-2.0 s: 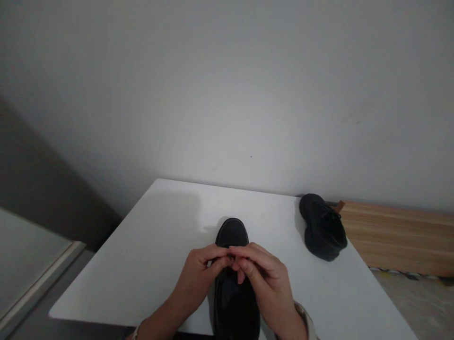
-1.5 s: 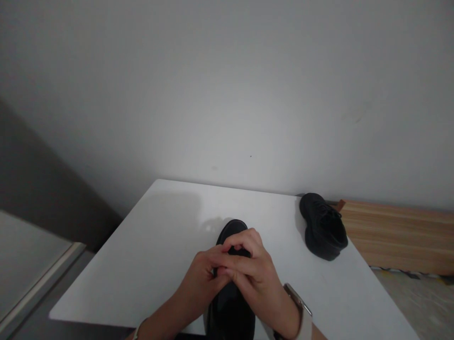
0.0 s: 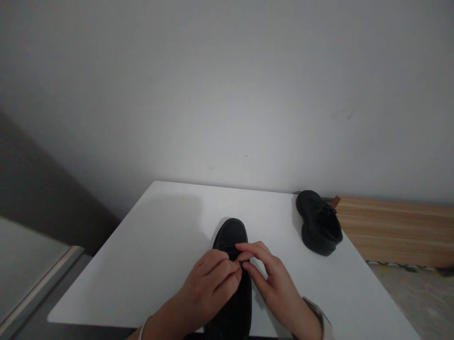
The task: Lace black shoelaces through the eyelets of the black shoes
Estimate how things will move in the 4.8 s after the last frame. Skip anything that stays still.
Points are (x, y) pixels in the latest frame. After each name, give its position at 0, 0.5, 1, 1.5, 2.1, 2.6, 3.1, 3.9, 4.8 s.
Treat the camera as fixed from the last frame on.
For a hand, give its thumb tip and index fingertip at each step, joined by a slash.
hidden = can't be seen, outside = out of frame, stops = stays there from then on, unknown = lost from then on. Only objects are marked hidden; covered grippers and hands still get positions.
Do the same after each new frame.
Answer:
left hand: (238, 274)/(242, 277) (230, 273)/(235, 280) (236, 264)/(238, 266) (235, 267)/(239, 274) (235, 265)/(239, 268) (234, 267)/(236, 270) (233, 272)/(232, 272) (231, 266)/(242, 273) (231, 268)/(238, 283)
right hand: (246, 263)/(236, 247) (251, 259)/(240, 259) (254, 265)/(243, 265) (248, 273)/(230, 270) (240, 271)/(236, 253) (246, 270)/(242, 274) (247, 269)/(239, 266) (245, 270)/(243, 272) (238, 262)/(237, 269)

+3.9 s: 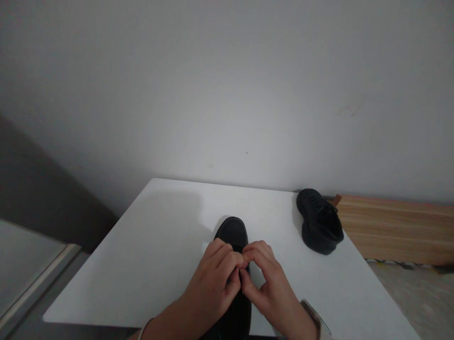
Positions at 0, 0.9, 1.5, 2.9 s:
black shoe: (229, 278) (227, 278) (228, 277) (246, 272)
black shoelace: (238, 253) (233, 255) (232, 259) (248, 249)
left hand: (230, 266)/(241, 273) (230, 268)/(237, 284) (226, 263)/(226, 281) (234, 268)/(235, 255)
right hand: (244, 270)/(243, 272) (238, 262)/(236, 270) (246, 269)/(242, 269) (266, 287)/(264, 255)

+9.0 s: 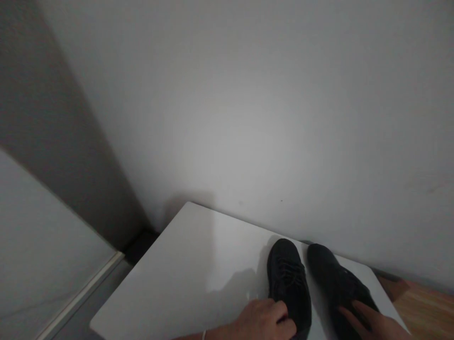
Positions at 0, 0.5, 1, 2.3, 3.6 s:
black shoe: (289, 293) (242, 293) (243, 295) (245, 289) (244, 294)
black shoelace: (291, 276) (291, 276) (291, 276) (291, 276) (247, 284)
left hand: outside/(284, 330) outside/(232, 332) (235, 296)/(242, 294) (228, 297)/(232, 306) (240, 284)/(241, 293)

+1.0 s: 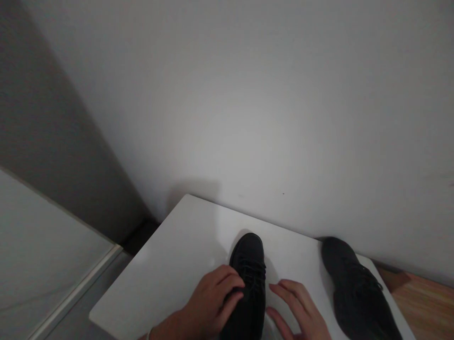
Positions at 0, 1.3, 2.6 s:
left hand: (237, 293)/(244, 292) (230, 298)/(234, 305) (242, 281)/(243, 291)
right hand: (273, 309)/(270, 288) (264, 303)/(256, 293) (268, 287)/(263, 291)

